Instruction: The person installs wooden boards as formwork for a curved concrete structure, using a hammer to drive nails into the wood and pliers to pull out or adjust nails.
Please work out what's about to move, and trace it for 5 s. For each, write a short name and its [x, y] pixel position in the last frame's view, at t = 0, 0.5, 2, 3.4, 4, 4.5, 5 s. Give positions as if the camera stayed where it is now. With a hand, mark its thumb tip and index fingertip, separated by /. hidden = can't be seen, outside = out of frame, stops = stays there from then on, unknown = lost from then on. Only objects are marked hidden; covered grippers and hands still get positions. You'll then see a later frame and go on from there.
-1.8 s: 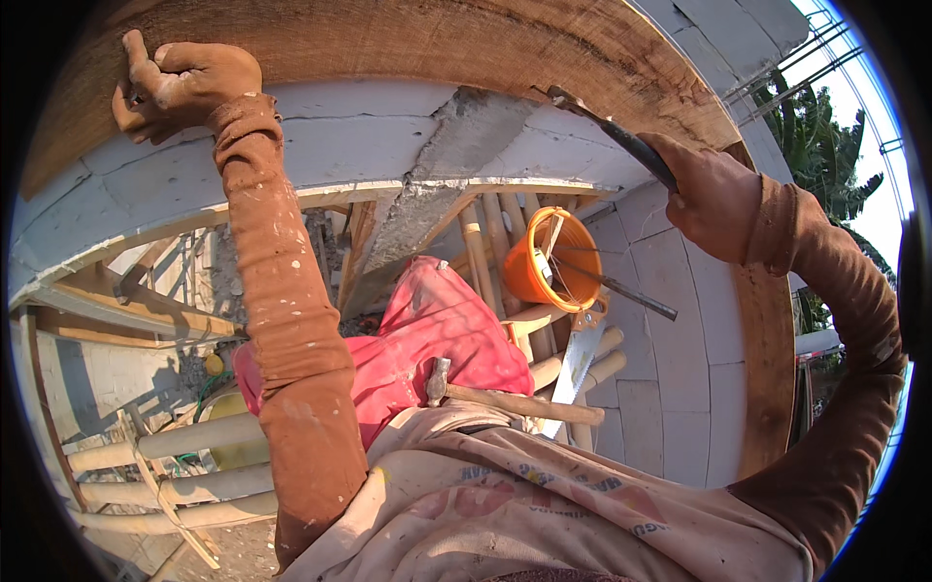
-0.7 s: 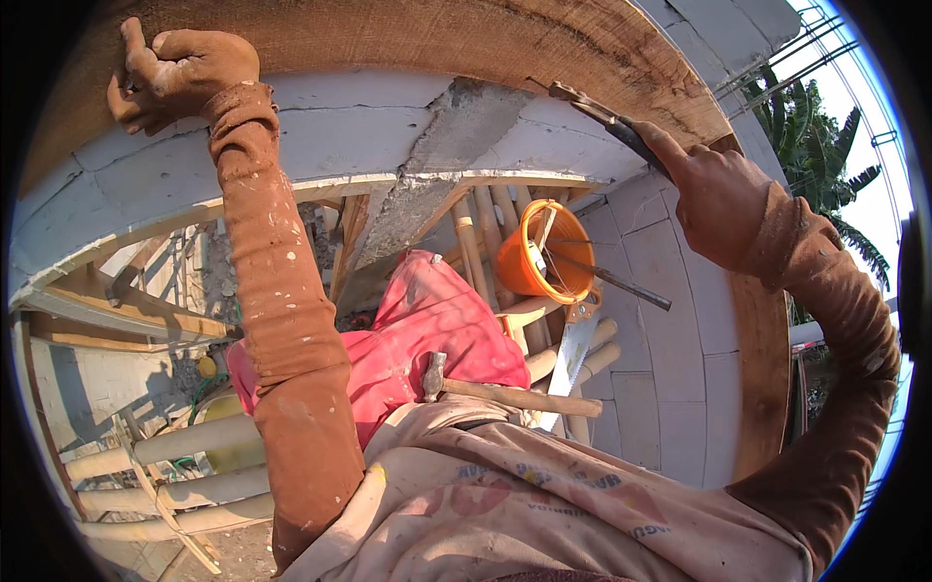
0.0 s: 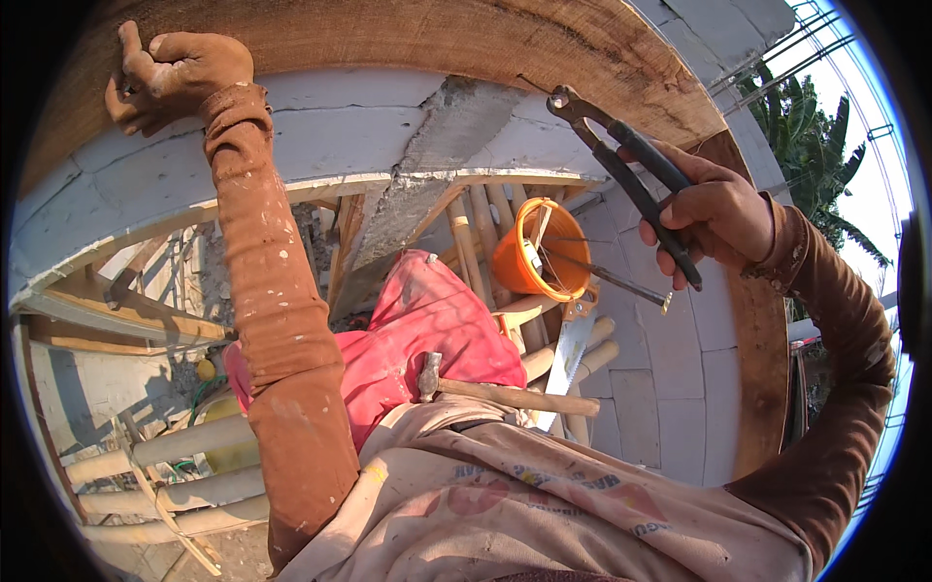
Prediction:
ball-peen hammer with wooden handle: [495, 393] [495, 393] [461, 128] [397, 102] stops
black-handled pincer pliers: [623, 163] [626, 273] hidden hidden hidden hidden hidden
wide wooden board: [408, 29] [418, 25] outside [240, 5] stops
thin dark nail: [533, 84] [586, 192] hidden hidden hidden hidden hidden
left hand: [161, 43]/[151, 25] [154, 44]/[139, 28] [170, 42]/[135, 36] [49, 170]/[43, 179] unknown
right hand: [681, 242]/[641, 175] [649, 318]/[625, 273] [389, 115]/[405, 106] [395, 61]/[402, 74] stops

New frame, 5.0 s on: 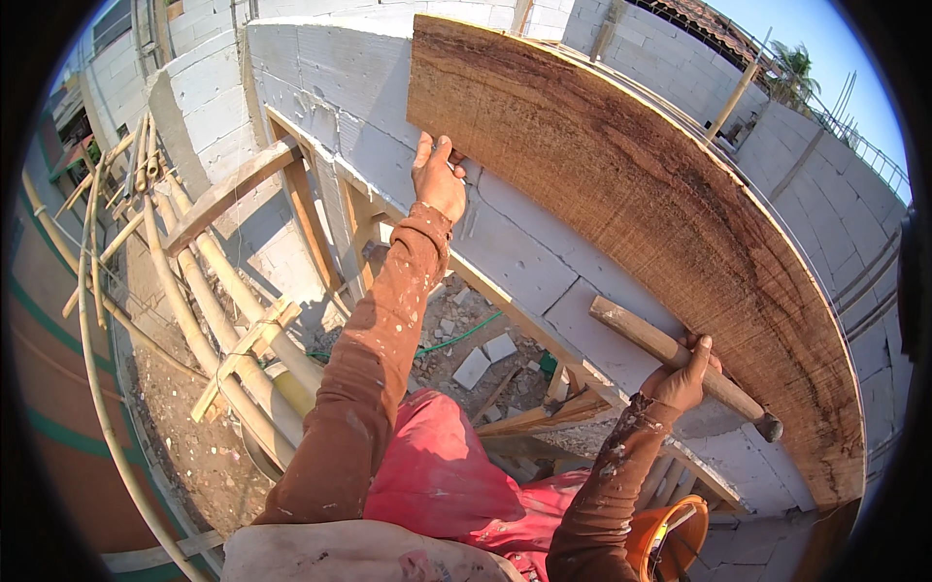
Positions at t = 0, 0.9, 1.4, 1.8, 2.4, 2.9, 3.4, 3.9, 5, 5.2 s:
ball-peen hammer with wooden handle: [693, 368] [691, 358] [692, 358] [696, 361] [697, 356] [697, 356] [695, 356] [693, 384] [617, 201] [574, 142]
wide wooden board: [658, 210] [653, 203] [651, 198] [658, 196] [657, 189] [657, 192] [650, 188] [618, 166] stops
steel nail: hidden hidden [433, 167] [424, 139] [431, 136] [458, 146] [437, 137] [443, 133] [454, 123] [462, 106]
left hand: [447, 137]/[428, 131] [446, 136]/[438, 140] [435, 155]/[424, 141] [426, 129]/[416, 124] [432, 130]/[424, 123] [456, 140]/[453, 131] [430, 138]/[432, 125] [438, 134]/[441, 123] [462, 119]/[463, 107] [472, 110]/[474, 102]
right hand: [708, 338]/[706, 349] [710, 325]/[709, 336] [710, 326]/[710, 339] [713, 327]/[712, 339] [713, 327]/[713, 338] [715, 330]/[712, 338] [717, 330]/[714, 338] [702, 359]/[707, 365] [642, 289]/[658, 218] [623, 242]/[616, 150]

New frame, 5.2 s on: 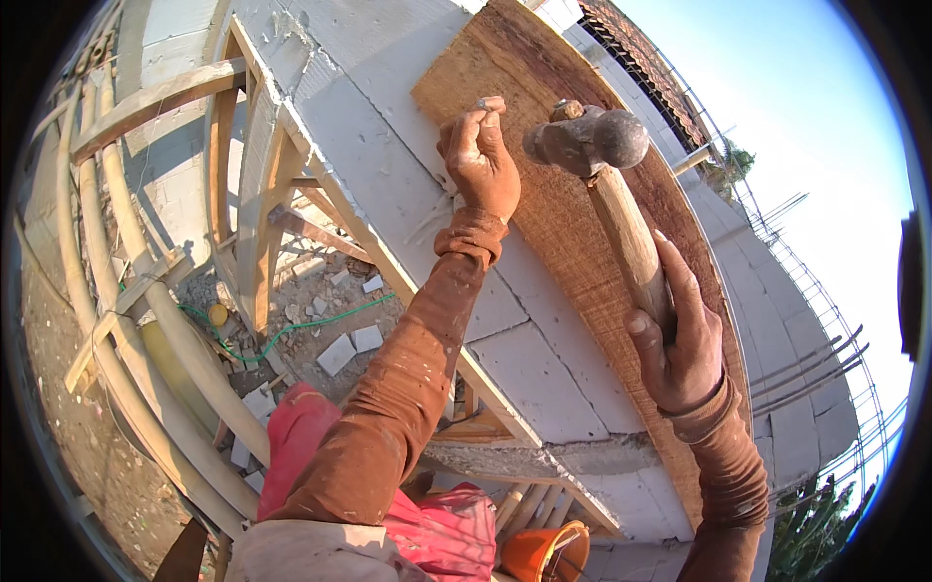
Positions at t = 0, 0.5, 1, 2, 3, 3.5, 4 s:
ball-peen hammer with wooden handle: [615, 211] [561, 134] [568, 121] [541, 123] [542, 145] [560, 120] [612, 118]
wide wooden board: [612, 230] [611, 223] [608, 227] [610, 222] [606, 224] [606, 229] [594, 223]
left hand: [492, 116]/[495, 108] [496, 116]/[501, 111] [494, 117]/[499, 112] [498, 115]/[504, 114] [496, 117]/[503, 109] [497, 119]/[498, 112] [484, 126]/[451, 87]
right hand: [625, 321]/[654, 239] [598, 249]/[616, 165] [605, 245]/[620, 151] [593, 242]/[607, 150] [593, 226]/[608, 139] [601, 226]/[608, 146] [607, 219]/[626, 130]

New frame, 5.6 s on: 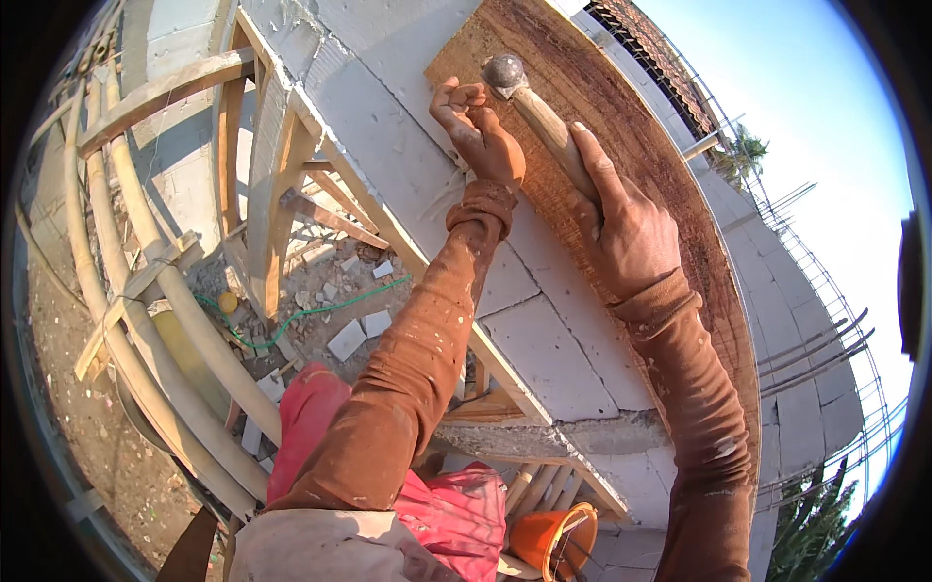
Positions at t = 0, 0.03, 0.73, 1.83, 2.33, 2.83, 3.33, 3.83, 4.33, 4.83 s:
ball-peen hammer with wooden handle: [545, 122] [548, 120] [541, 124] [539, 116] [507, 464] [369, 540] [404, 558] [433, 577] stops
wide wooden board: [619, 204] [621, 205] [624, 208] [618, 208] [694, 383] stops
left hand: [482, 110]/[453, 78] [483, 111]/[453, 80] [481, 110]/[453, 79] [481, 116]/[449, 81] [508, 110]/[487, 66] [513, 479]/[519, 473] [415, 490]/[423, 480] [404, 529]/[411, 522] [422, 522]/[426, 515] [423, 522]/[428, 515]
right hand: [590, 206]/[593, 133] [591, 207]/[592, 136] [593, 193]/[584, 120] [602, 192]/[581, 123] [519, 518]/[533, 483] outside/[399, 565] [433, 580]/[432, 562] [560, 541]/[557, 539] [536, 543]/[534, 542] [529, 539]/[528, 540]

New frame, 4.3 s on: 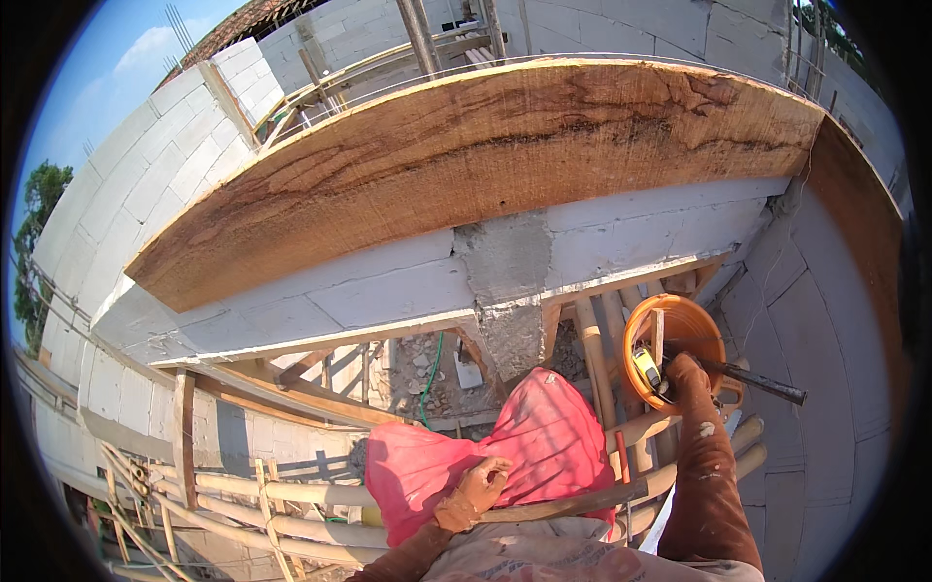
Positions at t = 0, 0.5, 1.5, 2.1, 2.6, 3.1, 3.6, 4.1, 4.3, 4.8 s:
ball-peen hammer with wooden handle: [550, 508] [550, 508] [550, 508] [550, 508] [550, 508] [550, 508] [550, 508] [524, 486] [549, 437] [620, 346]
steel nail: hidden hidden hidden hidden hidden [652, 387] [554, 394] [579, 191] [573, 154] [582, 176]
left hand: [504, 471]/[506, 463] [502, 471]/[506, 462] [489, 463]/[493, 456] [492, 468]/[497, 462] [483, 471]/[485, 464] [543, 431]/[546, 417] [546, 393]/[554, 385] [593, 201]/[591, 189] [584, 168]/[584, 153] [587, 172]/[589, 162]
right hand: [672, 370]/[676, 368] [672, 367]/[676, 366] [674, 371]/[667, 370] [675, 376]/[675, 373] [680, 375]/[682, 370] [635, 388]/[641, 386] [564, 487]/[573, 456] [573, 519]/[586, 503] [587, 495]/[596, 474] [578, 395]/[608, 364]

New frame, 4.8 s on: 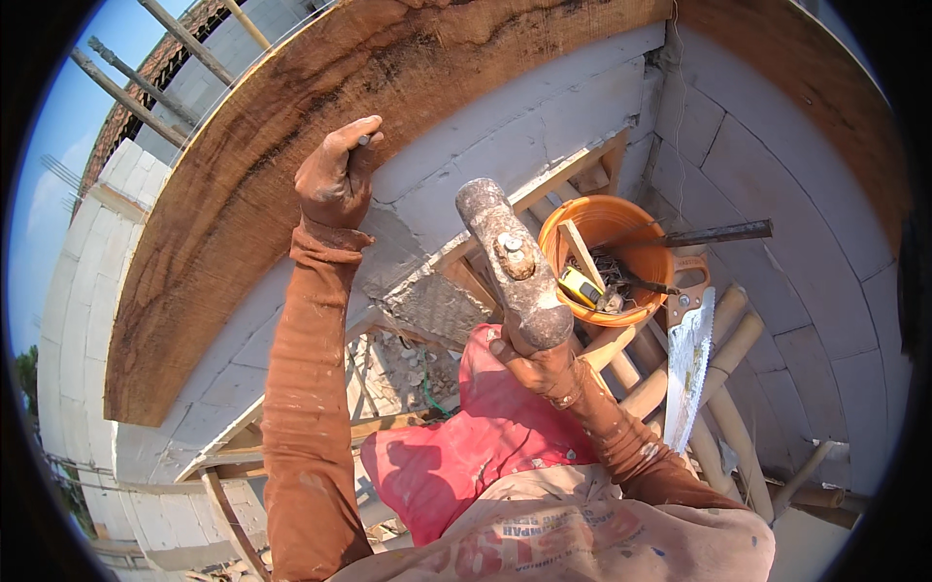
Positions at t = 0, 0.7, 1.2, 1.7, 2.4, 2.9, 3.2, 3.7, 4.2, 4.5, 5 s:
ball-peen hammer with wooden handle: [521, 284] [523, 265] [517, 242] [613, 316] [500, 194] [567, 228] [468, 183] [496, 191] [550, 231] [480, 178] [511, 201]
steel nail: [364, 141] [377, 128] [393, 126] [396, 124] [390, 121] [393, 118] [384, 119] [369, 120] stops
left hand: [375, 132]/[370, 121] [383, 120]/[379, 110] [398, 123]/[396, 109] [395, 123]/[394, 109] [389, 127]/[390, 107] [384, 123]/[389, 104] [349, 132]/[324, 90] [343, 128]/[324, 87] [344, 125]/[326, 85] [342, 131]/[330, 90] [344, 129]/[334, 85]
right hand: [496, 353]/[512, 310] [477, 335]/[485, 292] [478, 313]/[489, 285] [483, 329]/[493, 283] [485, 285]/[499, 260] [510, 275]/[508, 264] [469, 261]/[486, 247] [472, 266]/[484, 250] [487, 285]/[497, 258] [472, 252]/[480, 240] [482, 249]/[489, 249]

